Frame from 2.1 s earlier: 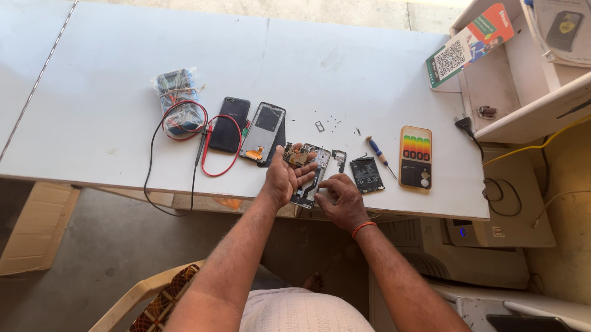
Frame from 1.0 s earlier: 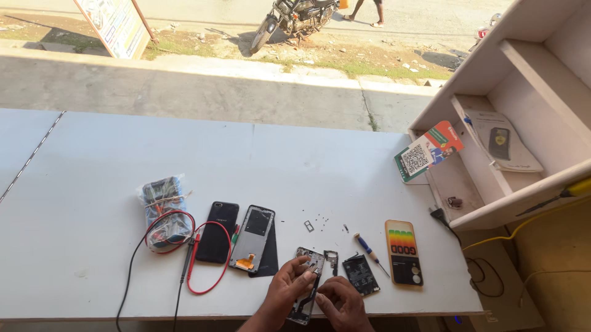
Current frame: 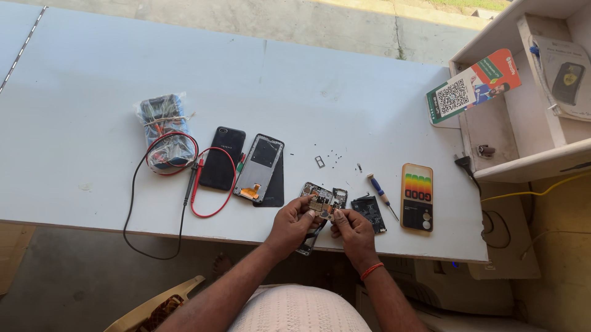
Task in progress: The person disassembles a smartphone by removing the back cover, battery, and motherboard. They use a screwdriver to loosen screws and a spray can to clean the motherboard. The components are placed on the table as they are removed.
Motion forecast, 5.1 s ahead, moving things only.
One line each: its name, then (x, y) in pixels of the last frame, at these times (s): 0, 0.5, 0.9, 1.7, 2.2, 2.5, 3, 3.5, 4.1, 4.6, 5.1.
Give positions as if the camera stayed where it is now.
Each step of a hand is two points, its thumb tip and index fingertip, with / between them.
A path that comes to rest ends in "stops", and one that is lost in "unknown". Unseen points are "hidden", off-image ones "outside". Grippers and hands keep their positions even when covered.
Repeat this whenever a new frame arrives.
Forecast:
left hand: (314, 211)/(317, 195) (320, 223)/(315, 193) (320, 218)/(314, 194) (322, 204)/(319, 210) (319, 204)/(318, 205) (319, 204)/(320, 206) (316, 203)/(318, 209) (317, 207)/(319, 209) (312, 207)/(314, 212) stops
right hand: (336, 210)/(329, 216) (343, 208)/(332, 214) (336, 215)/(332, 213) (332, 218)/(330, 218) (331, 218)/(328, 218) (331, 219)/(328, 218) (331, 218)/(328, 217) (331, 218)/(329, 217) (328, 217)/(324, 214) stops

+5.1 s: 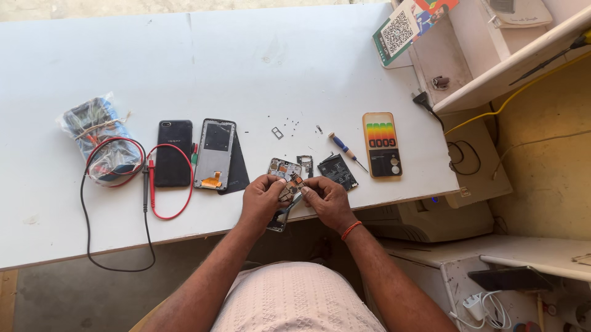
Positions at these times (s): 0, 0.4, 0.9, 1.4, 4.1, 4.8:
right hand: (299, 184)/(296, 182) (306, 233)/(302, 223) (396, 307)/(397, 300) outside unknown

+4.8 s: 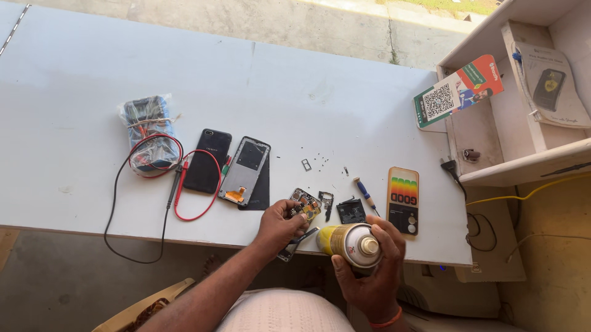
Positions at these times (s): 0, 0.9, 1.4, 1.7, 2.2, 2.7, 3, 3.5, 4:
yellow spray can: (349, 243) (361, 269) (328, 252) (333, 251) (337, 250) (341, 249) (339, 252) (346, 250) (340, 255)
left hand: (308, 213)/(303, 203) (296, 200)/(305, 200) stops
right hand: (339, 254)/(377, 228) (347, 257)/(360, 221) (309, 243)/(315, 207) (313, 240)/(322, 207) (315, 239)/(322, 204) (319, 235)/(327, 201) (318, 237)/(326, 203) (324, 235)/(333, 202) (319, 242)/(326, 208)

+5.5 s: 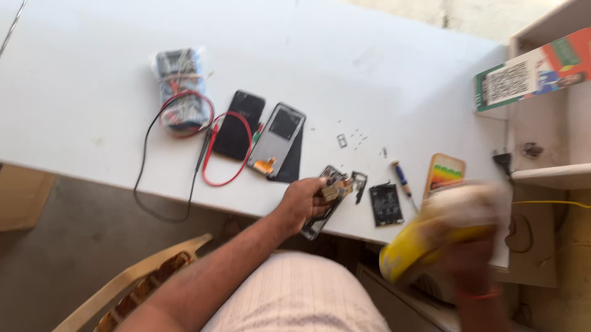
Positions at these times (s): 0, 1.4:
yellow spray can: (436, 232) (364, 237)
right hand: (461, 223)/(505, 197) (345, 219)/(359, 187)

